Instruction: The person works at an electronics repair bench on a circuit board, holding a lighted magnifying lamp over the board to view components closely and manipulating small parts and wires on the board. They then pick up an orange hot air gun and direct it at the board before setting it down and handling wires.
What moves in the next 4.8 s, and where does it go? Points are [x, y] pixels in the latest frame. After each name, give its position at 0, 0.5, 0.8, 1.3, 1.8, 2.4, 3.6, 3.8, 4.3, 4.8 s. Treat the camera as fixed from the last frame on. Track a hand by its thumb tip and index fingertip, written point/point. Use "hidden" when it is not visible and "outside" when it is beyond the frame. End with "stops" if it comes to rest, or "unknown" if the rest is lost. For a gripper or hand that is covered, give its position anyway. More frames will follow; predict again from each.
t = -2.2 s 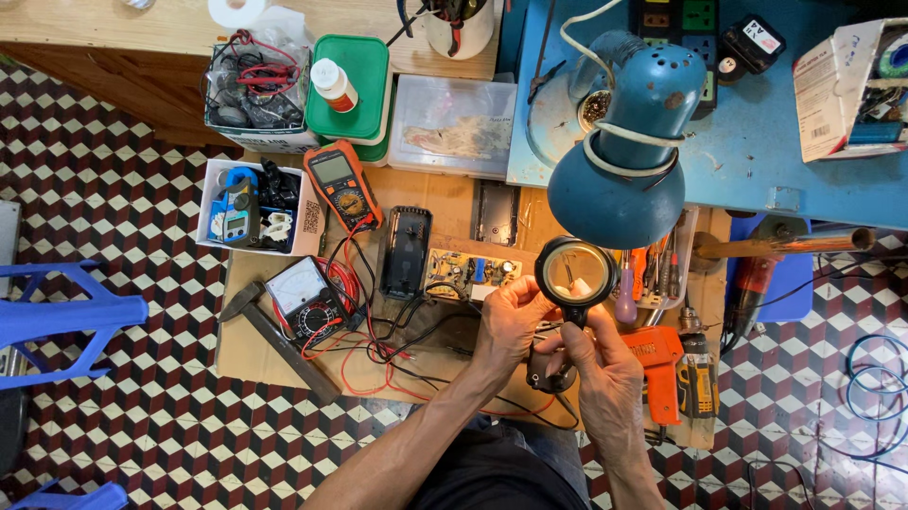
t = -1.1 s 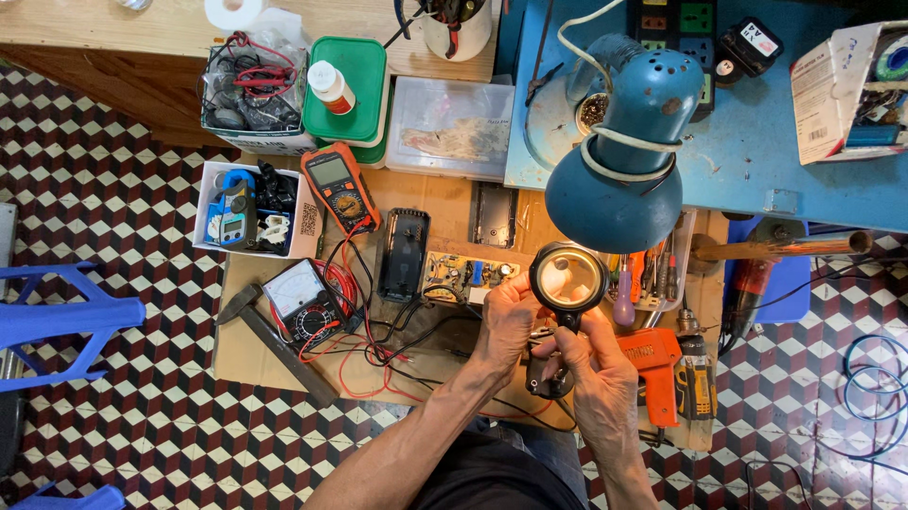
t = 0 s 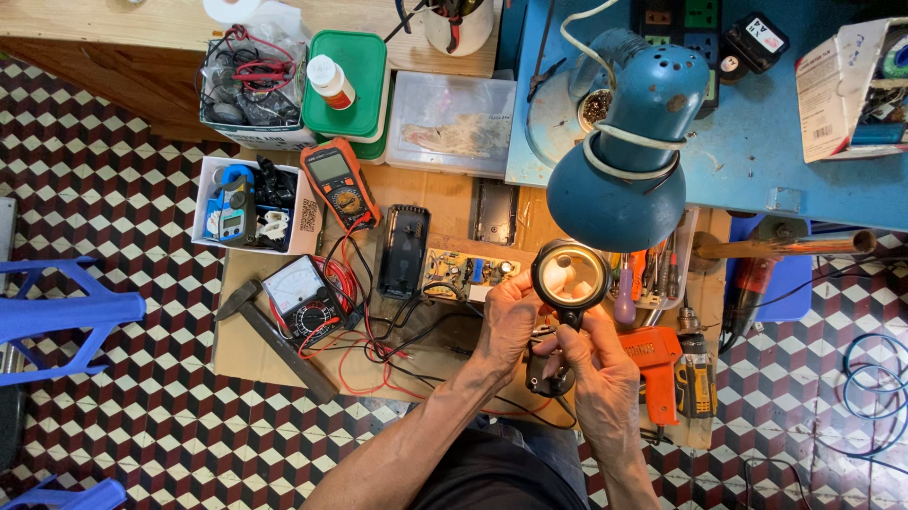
black magnifying glass with clip stand: [570, 278] [572, 280] [570, 280] [580, 287] [581, 288] [579, 285] [645, 393] [643, 392] [646, 378] [664, 363]
left hand: [552, 285]/[565, 278] [553, 287]/[566, 280] [548, 285]/[564, 278] [557, 299]/[572, 286] [555, 298]/[575, 287] [554, 294]/[575, 282] [746, 214]/[734, 208] [742, 216]/[732, 209] [740, 221]/[737, 211] [716, 231]/[711, 220]
right hand: [566, 333]/[561, 308] [568, 335]/[560, 313] [567, 336]/[558, 312] [577, 343]/[569, 317] [577, 341]/[569, 316] [575, 339]/[568, 311] [635, 433]/[622, 423] [632, 429]/[620, 419] [637, 421]/[620, 406] [659, 404]/[643, 387]

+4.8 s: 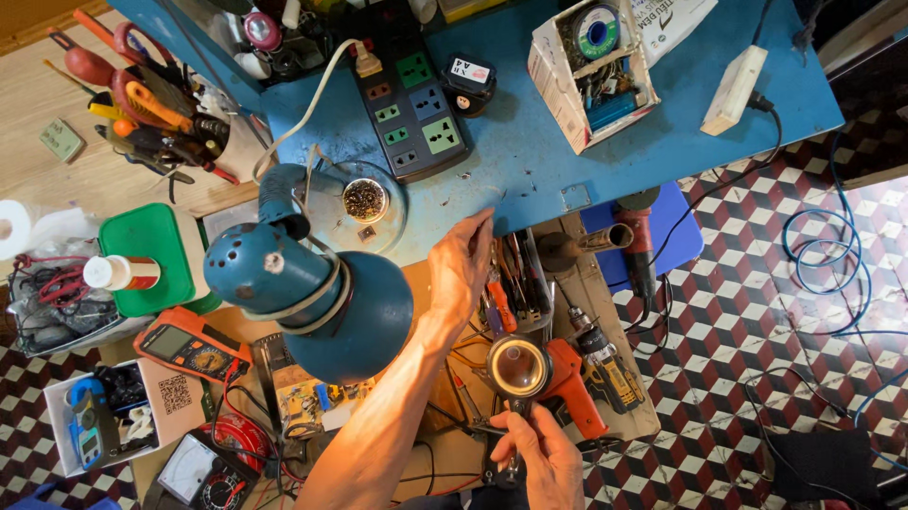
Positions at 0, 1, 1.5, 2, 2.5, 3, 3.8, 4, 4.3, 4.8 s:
black magnifying glass with clip stand: [518, 370] [501, 369] [496, 340] [506, 330] [512, 331] [423, 371] [424, 381] [420, 373] [384, 373] [376, 373]
left hand: [489, 225]/[488, 213] [447, 213]/[435, 195] [464, 183]/[461, 168] [466, 169]/[462, 161] [418, 317]/[426, 317] [331, 426]/[339, 410] [360, 395]/[371, 365] [363, 382]/[374, 355] stops
right hand: [521, 420]/[509, 403] [499, 416]/[494, 407] [504, 386]/[495, 375] [505, 367]/[501, 360] [511, 384]/[504, 386] [432, 425]/[423, 426] [431, 437]/[422, 427] [427, 427]/[420, 420] [393, 428]/[381, 414] [383, 430]/[374, 414]

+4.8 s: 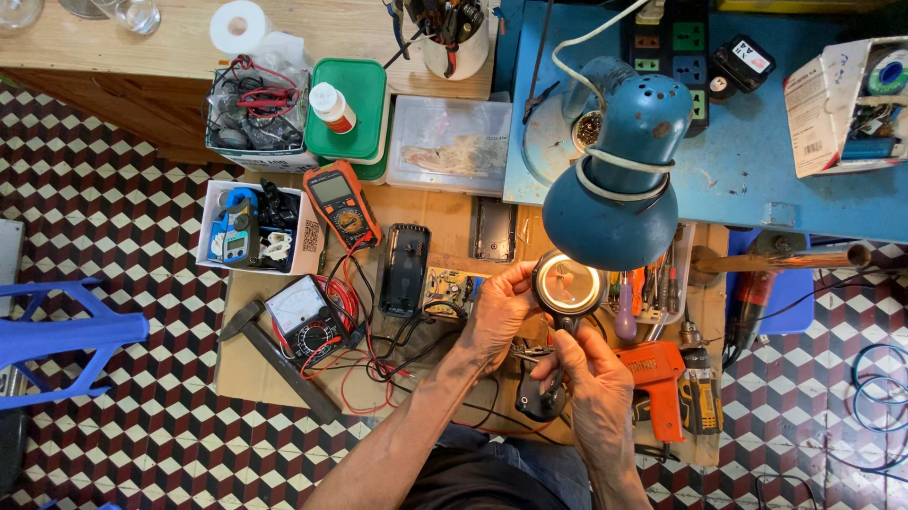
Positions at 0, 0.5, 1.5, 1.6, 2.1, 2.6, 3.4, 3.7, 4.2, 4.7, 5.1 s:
black magnifying glass with clip stand: [569, 286] [570, 285] [647, 358] [645, 362] [641, 360] [628, 323] [624, 294] [620, 296] [632, 296] [626, 296] [624, 296]
left hand: [550, 284]/[556, 271] [551, 284]/[553, 262] [531, 305]/[550, 295] [531, 303]/[551, 293] [525, 277]/[540, 262] [546, 271]/[561, 266] [560, 279]/[562, 255] [572, 280]/[568, 246] [571, 280]/[559, 232] [567, 277]/[572, 260] [554, 269]/[568, 253]
right hand: [562, 335]/[546, 321] [563, 335]/[547, 327] [632, 402]/[613, 379] [631, 406]/[614, 387] [627, 406]/[612, 383] [620, 374]/[600, 354] [622, 341]/[598, 330] [619, 341]/[597, 329] [626, 343]/[605, 331] [622, 342]/[599, 329] [619, 341]/[596, 329]

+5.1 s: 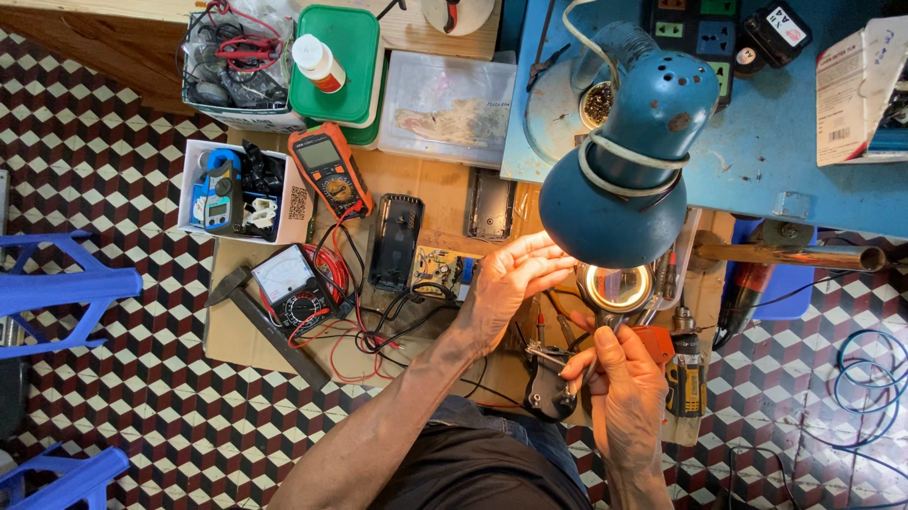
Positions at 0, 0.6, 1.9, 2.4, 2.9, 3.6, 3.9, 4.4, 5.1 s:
black magnifying glass with clip stand: [617, 286] [614, 285] [594, 276] [596, 285] [599, 276] [616, 275] [577, 274] [562, 272] [564, 272]
left hand: [547, 255]/[562, 238] [547, 256]/[561, 239] [553, 300]/[566, 284] [575, 293]/[579, 295] [571, 280]/[575, 279] [557, 262]/[566, 247] [553, 267]/[562, 257] stops
right hand: [608, 333]/[586, 318] [607, 332]/[587, 319] [585, 325]/[576, 313] [587, 333]/[577, 320] [588, 322]/[584, 308] [601, 319]/[586, 318] [572, 323]/[557, 318] [559, 325]/[551, 305] [558, 324]/[550, 306]

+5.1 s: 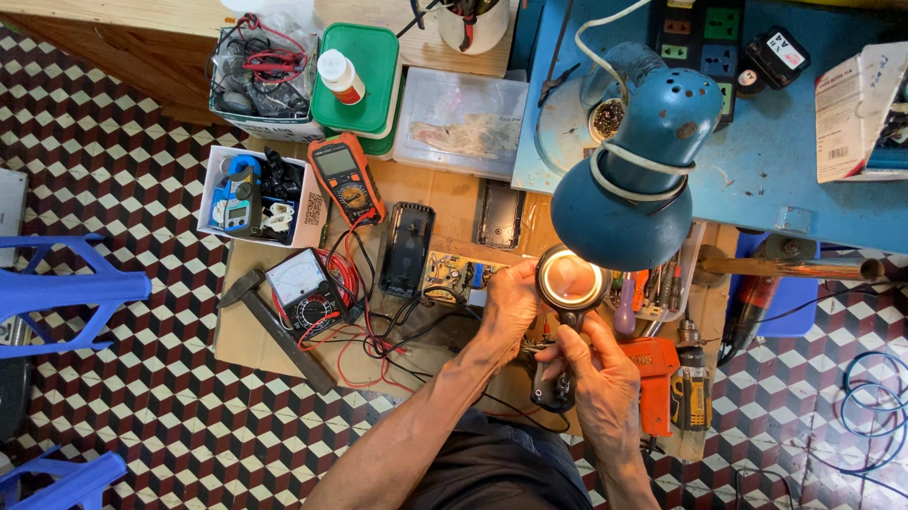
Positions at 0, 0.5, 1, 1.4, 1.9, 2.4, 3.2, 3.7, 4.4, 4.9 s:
black magnifying glass with clip stand: [570, 280] [573, 285] [575, 286] [574, 289] [577, 290] [580, 290] [580, 290] [580, 293] [578, 295] [601, 298]
left hand: [562, 279]/[564, 268] [568, 272]/[571, 274] [572, 277]/[580, 279] [570, 287]/[579, 280] [576, 286]/[585, 280] [579, 288]/[586, 280] [577, 286]/[586, 285] [579, 296]/[583, 287] [564, 292]/[574, 278] [563, 303]/[567, 294]
right hand: [563, 330]/[556, 313] [565, 335]/[563, 312] [564, 339]/[561, 312] [566, 342]/[563, 314] [569, 344]/[566, 316] [571, 344]/[567, 318] [571, 344]/[566, 320] [573, 345]/[568, 319] [572, 350]/[569, 323] [590, 351]/[577, 334]

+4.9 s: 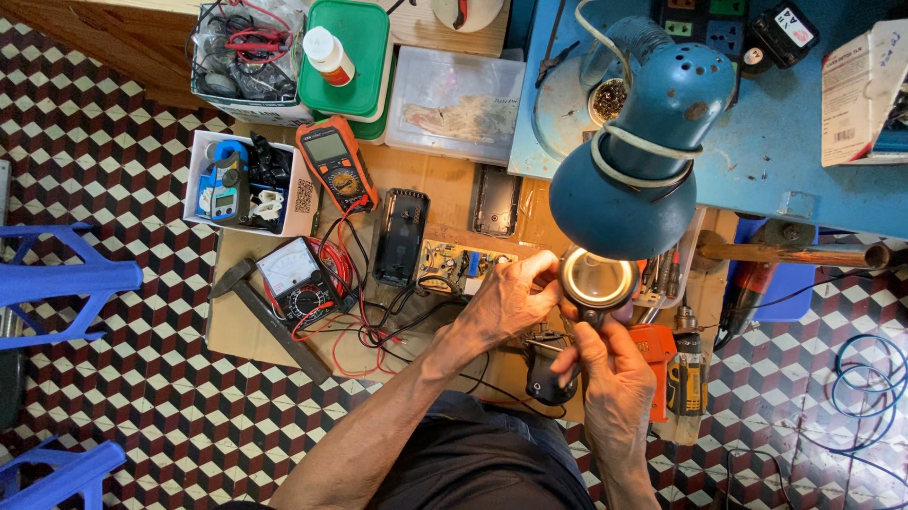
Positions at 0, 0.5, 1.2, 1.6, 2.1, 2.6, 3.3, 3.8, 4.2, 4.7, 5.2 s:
black magnifying glass with clip stand: [597, 279] [620, 283] [645, 270] [637, 273] [578, 274] [576, 271] stops
left hand: [558, 285]/[563, 276] [575, 330]/[568, 322] [580, 311]/[578, 309] [562, 278]/[556, 273] [564, 278]/[555, 264] [561, 277]/[550, 262] [557, 274]/[555, 263] [557, 266]/[558, 263] [552, 258]/[558, 263] [549, 260]/[558, 264] [560, 271]/[553, 267]
right hand: [585, 334]/[573, 317] [589, 323]/[584, 315] [608, 301]/[601, 308] [620, 305]/[601, 321] [563, 318]/[549, 327] [564, 313]/[546, 317] stops

